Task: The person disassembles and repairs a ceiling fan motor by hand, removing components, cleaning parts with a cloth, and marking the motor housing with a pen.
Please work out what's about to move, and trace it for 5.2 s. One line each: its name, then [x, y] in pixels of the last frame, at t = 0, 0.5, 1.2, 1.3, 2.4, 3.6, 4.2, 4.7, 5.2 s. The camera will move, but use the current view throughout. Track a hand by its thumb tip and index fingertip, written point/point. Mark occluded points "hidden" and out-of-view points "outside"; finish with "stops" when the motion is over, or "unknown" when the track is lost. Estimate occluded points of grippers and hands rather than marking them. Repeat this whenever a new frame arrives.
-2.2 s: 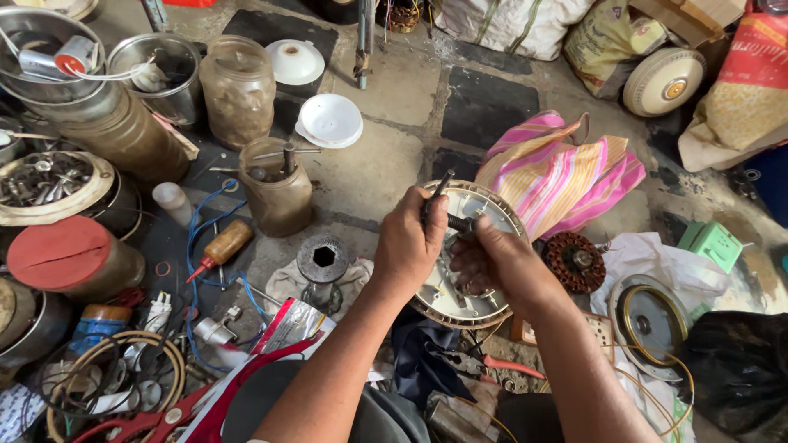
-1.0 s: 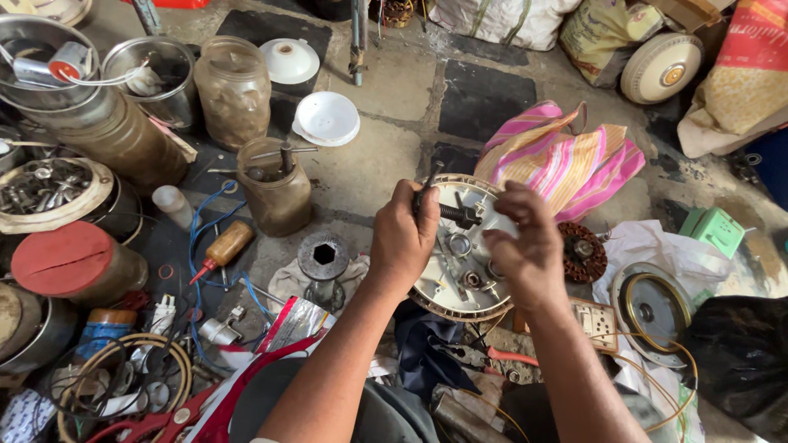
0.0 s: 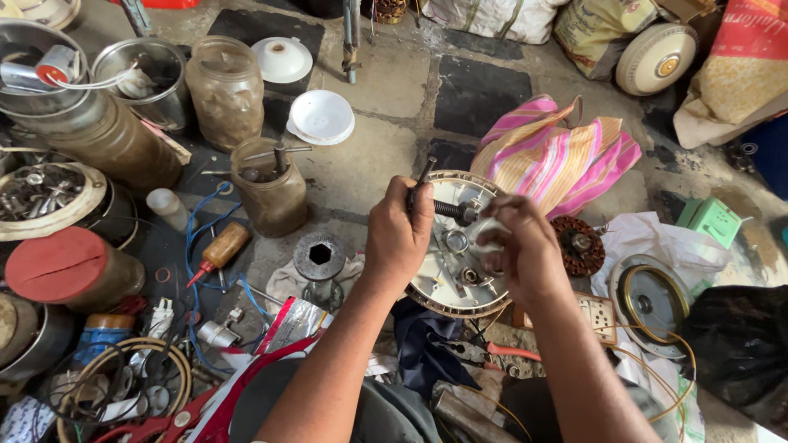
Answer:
black threaded puller bolt with cross handle: [438, 208] [440, 209] [438, 206] [439, 207] [450, 224] [456, 215] stops
hex nut with rod handle: [467, 214] [472, 216] [507, 229] hidden hidden [492, 259] [500, 233] [501, 247] [509, 229]
dark metal puller sleeve: [491, 263] [491, 263] [491, 263] [494, 261] [475, 237] [444, 212] stops
left hand: [426, 186]/[418, 197] [429, 187]/[420, 198] [424, 184]/[415, 197] [424, 184]/[417, 195] [447, 203]/[434, 211] [430, 189]/[435, 214] [430, 190]/[435, 212] [428, 188]/[438, 203] [433, 188]/[444, 206]
right hand: [511, 209]/[499, 206] [481, 234]/[481, 206] [494, 234]/[495, 231] [475, 270]/[477, 248] [465, 260]/[476, 220] [501, 255]/[494, 254] [509, 235]/[507, 230] [510, 239]/[484, 232] [512, 232]/[512, 222]

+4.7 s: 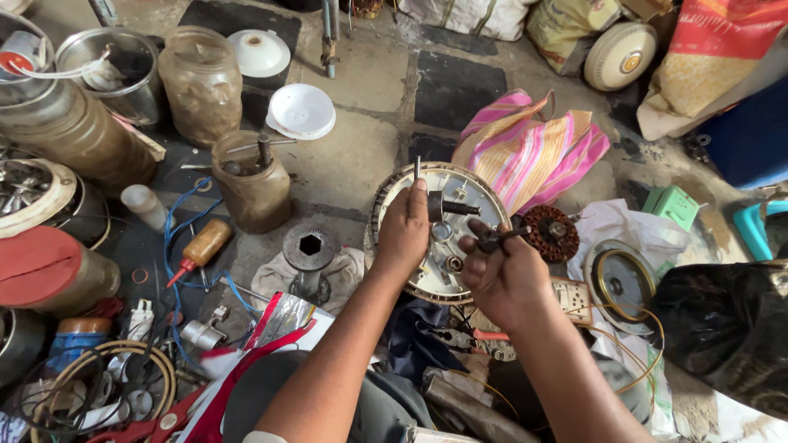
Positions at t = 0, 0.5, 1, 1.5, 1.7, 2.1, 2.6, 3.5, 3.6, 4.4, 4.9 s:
hex nut with rod handle: [491, 241] [499, 223] [489, 219] [481, 215] [482, 212] [480, 207] [475, 203] [467, 198] [468, 200] [462, 201] [467, 217]
left hand: [419, 183]/[428, 199] [425, 183]/[435, 202] [432, 184]/[446, 205] [429, 183]/[442, 202] [431, 182]/[439, 200] [431, 180]/[435, 196] [417, 172]/[435, 186] [415, 174]/[426, 183] [415, 173]/[427, 185] [401, 172]/[405, 193] [415, 177]/[423, 196]
right hand: [500, 233]/[474, 227] [501, 226]/[501, 216] [482, 234]/[497, 178] [477, 234]/[482, 202] [475, 231]/[482, 200] [477, 223]/[484, 200] [471, 218]/[478, 190] [470, 203]/[457, 199] [467, 209]/[460, 188] [478, 184]/[454, 224] [470, 196]/[460, 194]

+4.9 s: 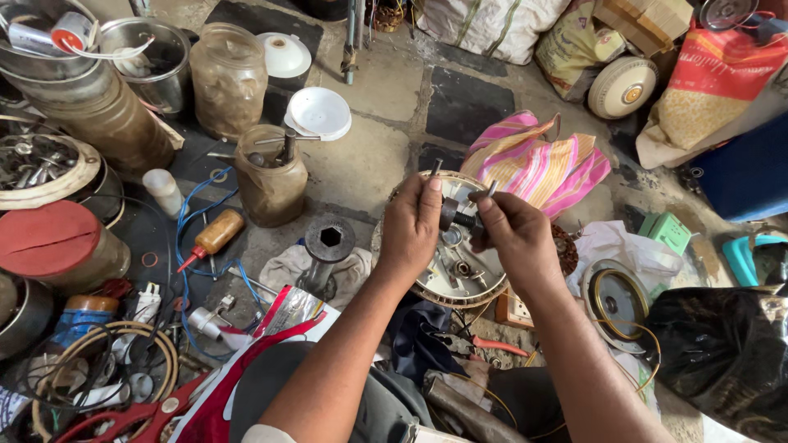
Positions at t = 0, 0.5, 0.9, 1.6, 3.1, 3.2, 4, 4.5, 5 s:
black threaded puller bolt with cross handle: [459, 218] [451, 212] [453, 215] [455, 221] [469, 228] [470, 221] [429, 195] [430, 197] [436, 204]
hex nut with rod handle: [478, 223] [470, 217] [470, 218] [467, 224] [481, 219] [481, 216] [437, 185] [443, 183] [452, 188]
dark metal puller sleeve: [447, 214] [439, 209] [440, 213] [443, 219] [460, 234] [459, 230] [420, 203] [422, 203] hidden
flat metal file: [443, 267] [443, 267] [443, 267] [443, 267] hidden hidden [465, 239] [509, 191] [480, 202]
left hand: [434, 180]/[439, 200] [422, 178]/[431, 200] [422, 181]/[432, 200] [425, 189]/[437, 197] [480, 242]/[477, 201] [477, 236]/[473, 203] [441, 197]/[426, 177] [441, 203]/[429, 181] [445, 209]/[439, 188]
right hand: [483, 202]/[471, 201] [519, 271]/[528, 255] [514, 264]/[522, 248] [531, 260]/[534, 246] [491, 214]/[477, 214] [489, 209]/[478, 209] [458, 234]/[465, 232] [481, 191]/[501, 180] [449, 205]/[458, 195]

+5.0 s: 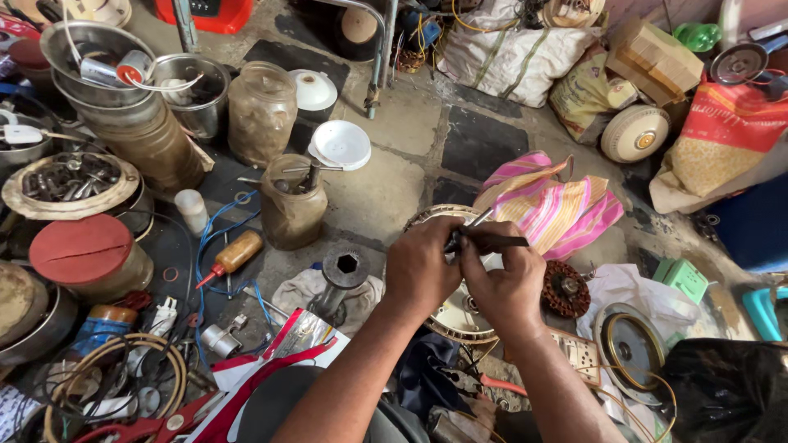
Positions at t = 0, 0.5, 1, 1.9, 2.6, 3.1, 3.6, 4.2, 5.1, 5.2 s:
hex nut with rod handle: [469, 224] [467, 230] [462, 237] [453, 248] [476, 222] [467, 228] [458, 233] [467, 234] [475, 226] [474, 226]
flat metal file: [495, 239] [491, 233] [483, 224] [406, 202] [479, 244] [628, 247] [598, 229] [518, 251] [508, 259] [506, 265]
left hand: [462, 244]/[457, 224] [465, 248]/[457, 227] [461, 243]/[450, 224] [417, 205]/[419, 216] [471, 250]/[467, 225] [463, 253]/[446, 234] [465, 252]/[447, 235] [470, 256]/[457, 233] [474, 250]/[459, 229] [473, 251]/[462, 228]
right hand: [465, 240]/[474, 231] [480, 228]/[483, 222] [479, 219]/[480, 203] [511, 343]/[505, 332] [507, 277]/[518, 258] [682, 257]/[683, 256] [653, 240]/[643, 240] [547, 248]/[547, 251] [519, 280]/[520, 265] [519, 284]/[521, 270]

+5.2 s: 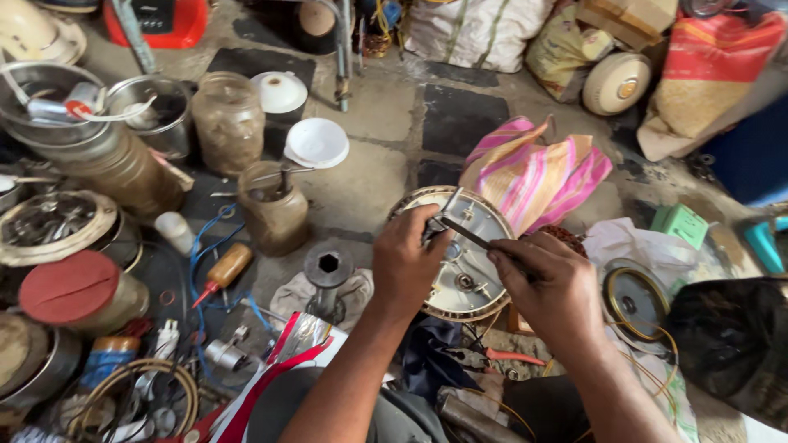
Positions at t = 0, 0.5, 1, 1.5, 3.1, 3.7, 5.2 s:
black threaded puller bolt with cross handle: [435, 226] [450, 236] [439, 232] [442, 243] hidden outside hidden
flat metal file: [480, 241] [470, 243] [460, 218] [459, 221] hidden hidden hidden
small ball bearing: [465, 281] [465, 281] [465, 281] [465, 281] [465, 281] [465, 281] [434, 305]
left hand: [451, 231]/[435, 209] [460, 245]/[450, 220] [461, 231]/[441, 215] [461, 240]/[446, 225] outside outside [451, 329]/[432, 290]
right hand: [499, 258]/[500, 243] [486, 255]/[495, 262] [466, 216]/[458, 201] [453, 216]/[450, 194] unknown

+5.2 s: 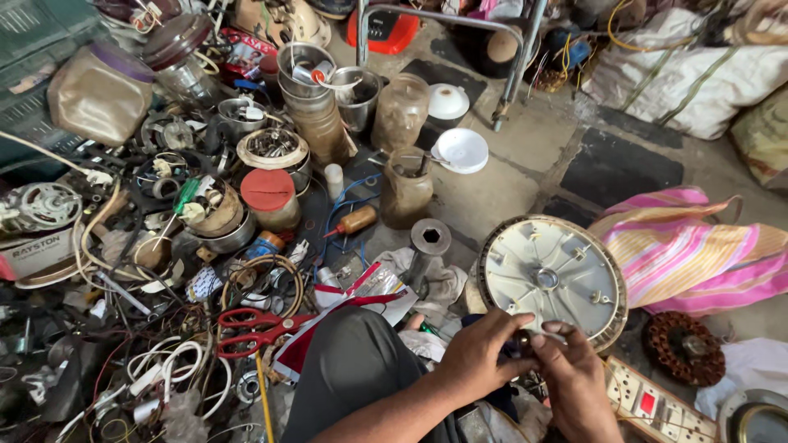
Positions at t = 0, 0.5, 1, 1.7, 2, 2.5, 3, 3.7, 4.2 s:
small ball bearing: [527, 337] [571, 339] [607, 313] [243, 192] [280, 194] stops
dark blue cloth: [483, 369] [483, 369] [483, 369] [476, 356] [504, 367] [558, 388] outside outside outside
small whitish rag: hidden hidden hidden hidden hidden hidden [529, 407] [473, 355] [528, 355]
left hand: [536, 368]/[531, 322] [534, 426]/[549, 387] [523, 381]/[534, 349] [269, 198]/[230, 177] [377, 271]/[370, 249] [496, 364]/[502, 324] [495, 396]/[497, 378] [479, 331]/[470, 325] [530, 348]/[527, 337]
right hand: [545, 339]/[548, 324] [573, 345]/[586, 326] [594, 323]/[594, 308] [483, 381]/[491, 335] [505, 388]/[516, 365] [625, 397]/[616, 375] outside outside [529, 368]/[527, 339]

